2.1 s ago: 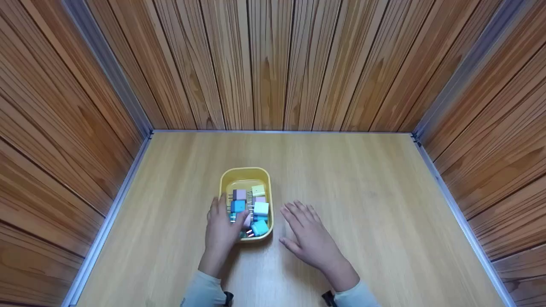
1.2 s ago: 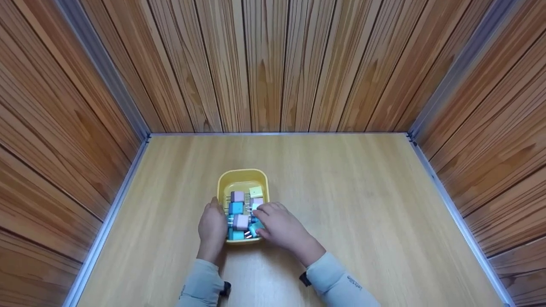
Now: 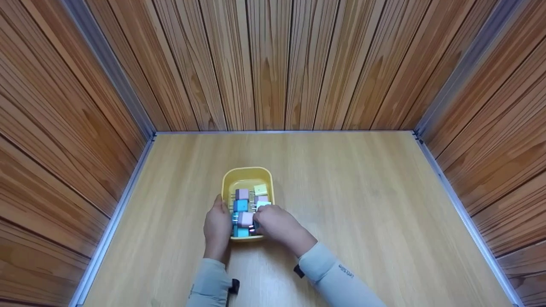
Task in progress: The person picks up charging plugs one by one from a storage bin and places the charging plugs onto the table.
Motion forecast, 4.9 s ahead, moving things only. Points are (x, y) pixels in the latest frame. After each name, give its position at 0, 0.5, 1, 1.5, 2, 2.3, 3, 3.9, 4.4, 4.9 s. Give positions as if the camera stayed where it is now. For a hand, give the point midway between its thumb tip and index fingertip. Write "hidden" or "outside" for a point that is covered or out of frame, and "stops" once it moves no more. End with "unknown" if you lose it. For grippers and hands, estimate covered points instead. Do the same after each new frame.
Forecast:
teal charging plug: (257, 225) (257, 225) (258, 226) (259, 223) (265, 216) (273, 213) (284, 211) (290, 221) (288, 224) (287, 226)
right hand: (261, 226) (261, 225) (263, 224) (263, 226) (268, 219) (275, 214) (286, 213) (293, 222) (290, 225) (289, 227)

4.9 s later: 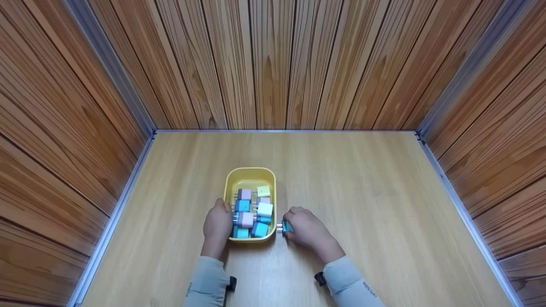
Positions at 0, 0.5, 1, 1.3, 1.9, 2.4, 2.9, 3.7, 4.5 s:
right hand: (290, 227) (289, 227) (289, 227) (289, 227) (289, 225) (289, 222) (287, 217) (279, 209) (267, 211)

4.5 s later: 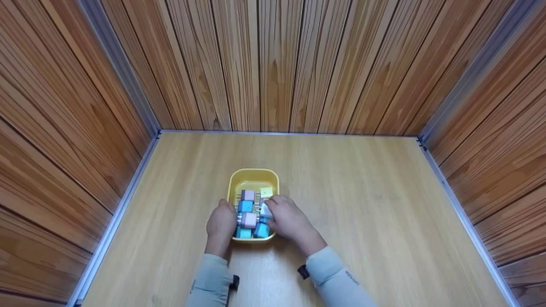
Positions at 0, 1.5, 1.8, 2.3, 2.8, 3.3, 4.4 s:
whitish charging plug: (266, 211) (263, 210) (263, 211) (263, 212) (264, 210) (270, 206) (289, 205)
right hand: (270, 212) (267, 209) (266, 210) (265, 208) (265, 209) (272, 205) (291, 204)

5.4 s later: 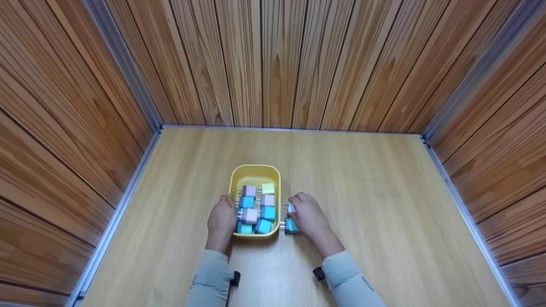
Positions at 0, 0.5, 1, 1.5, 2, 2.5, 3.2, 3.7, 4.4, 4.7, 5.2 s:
right hand: (294, 206) (292, 208) (291, 208) (290, 208) (289, 210) (288, 213) (289, 215) (289, 215) (292, 208) (288, 203) (274, 206)

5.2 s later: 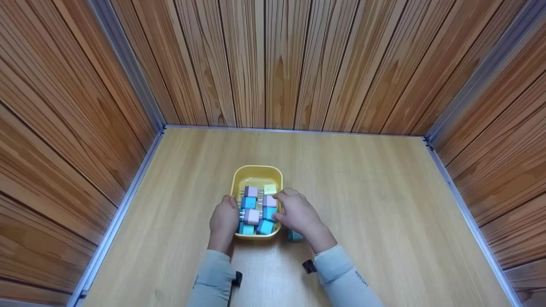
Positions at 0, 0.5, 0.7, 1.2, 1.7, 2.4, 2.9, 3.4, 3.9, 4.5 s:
pink charging plug: (252, 217) (252, 217) (252, 217) (252, 216) (251, 216) (253, 216) (258, 213) (264, 210) (272, 203) (284, 198)
right hand: (276, 207) (259, 214) (257, 215) (257, 217) (256, 216) (257, 214) (263, 212) (269, 208) (278, 203) (289, 198)

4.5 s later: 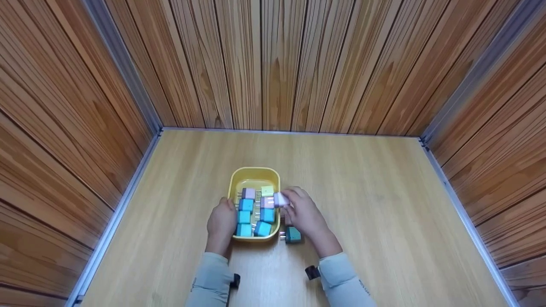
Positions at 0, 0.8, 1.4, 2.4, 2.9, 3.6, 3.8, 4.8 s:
pink charging plug: (282, 200) (291, 197) (294, 200) (292, 205) stops
right hand: (286, 199) (297, 196) (299, 198) (298, 203) stops

